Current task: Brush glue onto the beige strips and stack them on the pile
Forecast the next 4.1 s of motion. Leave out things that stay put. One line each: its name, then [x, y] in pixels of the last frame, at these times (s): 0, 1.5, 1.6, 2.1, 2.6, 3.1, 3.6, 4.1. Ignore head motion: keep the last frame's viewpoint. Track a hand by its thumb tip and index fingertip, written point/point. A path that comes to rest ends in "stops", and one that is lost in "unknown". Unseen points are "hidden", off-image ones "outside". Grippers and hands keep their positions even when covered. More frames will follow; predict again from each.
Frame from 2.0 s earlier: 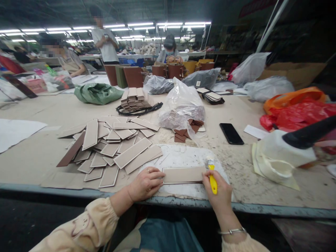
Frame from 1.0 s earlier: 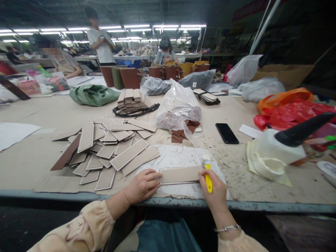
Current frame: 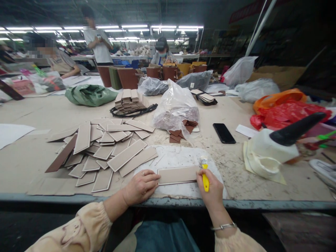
yellow-handled glue brush: [205, 176] [205, 175] [204, 175] [203, 175] [176, 185] [196, 175] [219, 172] [220, 176]
brown leather strip with cream back: [179, 176] [179, 176] [179, 176] [179, 176] [179, 176] [179, 176] [181, 175] [186, 193]
beige strip: [179, 175] [178, 175] [178, 175] [178, 174] [179, 175] [175, 175] [178, 173] [181, 188]
left hand: [155, 186]/[159, 186] [156, 186]/[159, 186] [156, 185]/[159, 186] [156, 185]/[160, 185] [156, 185]/[159, 187] [157, 185]/[159, 187] [166, 185]/[165, 170] [175, 191]/[165, 196]
right hand: [200, 175]/[199, 176] [199, 174]/[198, 175] [199, 174]/[198, 175] [196, 176]/[195, 175] [169, 201]/[171, 187] [188, 183]/[190, 173] [210, 172]/[211, 170] [207, 175]/[211, 176]

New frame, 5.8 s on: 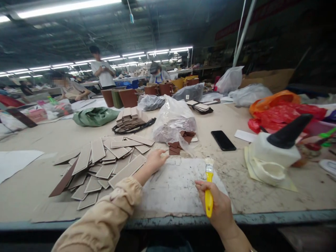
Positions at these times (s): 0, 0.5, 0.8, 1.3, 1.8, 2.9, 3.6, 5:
yellow-handled glue brush: [209, 189] [213, 189] [217, 190] [216, 189] [222, 193] [239, 191] [199, 189] [211, 188]
brown leather strip with cream back: hidden hidden hidden [170, 179] [174, 182] [178, 170] [177, 193] [181, 193]
left hand: [168, 156]/[165, 154] [179, 150]/[175, 145] unknown
right hand: [199, 189]/[201, 190] [203, 189]/[203, 188] [206, 189]/[207, 188] [207, 190]/[207, 185] [214, 192]/[212, 182] [232, 191]/[228, 182] [202, 183]/[193, 187] [205, 184]/[206, 186]

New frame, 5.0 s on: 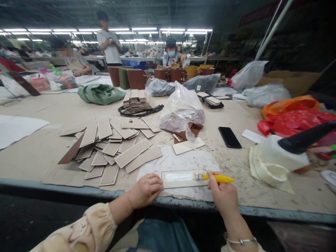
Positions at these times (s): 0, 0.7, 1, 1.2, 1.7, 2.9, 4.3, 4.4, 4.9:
yellow-handled glue brush: [214, 178] [189, 180] [210, 179] [218, 179] [215, 180] [213, 177] [195, 177] [191, 177] [222, 178]
right hand: [210, 174]/[209, 176] [187, 176]/[184, 180] [206, 175]/[204, 179] [213, 175]/[211, 178] [213, 175]/[211, 180] [208, 172]/[206, 179] [192, 172]/[190, 177] [191, 172]/[188, 176] [217, 173]/[217, 186]

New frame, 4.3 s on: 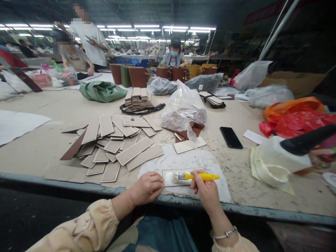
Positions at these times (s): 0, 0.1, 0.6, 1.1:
yellow-handled glue brush: [196, 176] [192, 176] [224, 178] [218, 179]
right hand: [194, 171]/[192, 175] [192, 171]/[190, 175] [219, 172]/[218, 186] [217, 174]/[214, 180]

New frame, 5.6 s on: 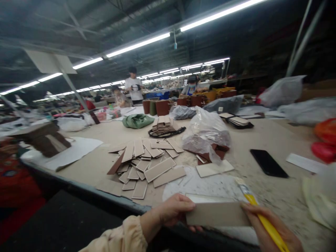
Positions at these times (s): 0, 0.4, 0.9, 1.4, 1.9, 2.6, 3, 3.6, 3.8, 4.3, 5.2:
yellow-handled glue brush: [261, 217] [260, 217] [250, 210] [245, 208] [243, 207] [242, 207] [241, 207] stops
beige strip: [218, 214] [216, 210] [212, 205] [211, 205] stops
left hand: [196, 209]/[198, 218] [194, 202]/[190, 208] [183, 207]/[188, 208] [183, 207]/[190, 209] stops
right hand: [246, 213]/[249, 208] [246, 207]/[246, 207] [239, 203]/[241, 204] [235, 202]/[236, 202] [235, 201]/[234, 201] [234, 202]/[233, 201] stops

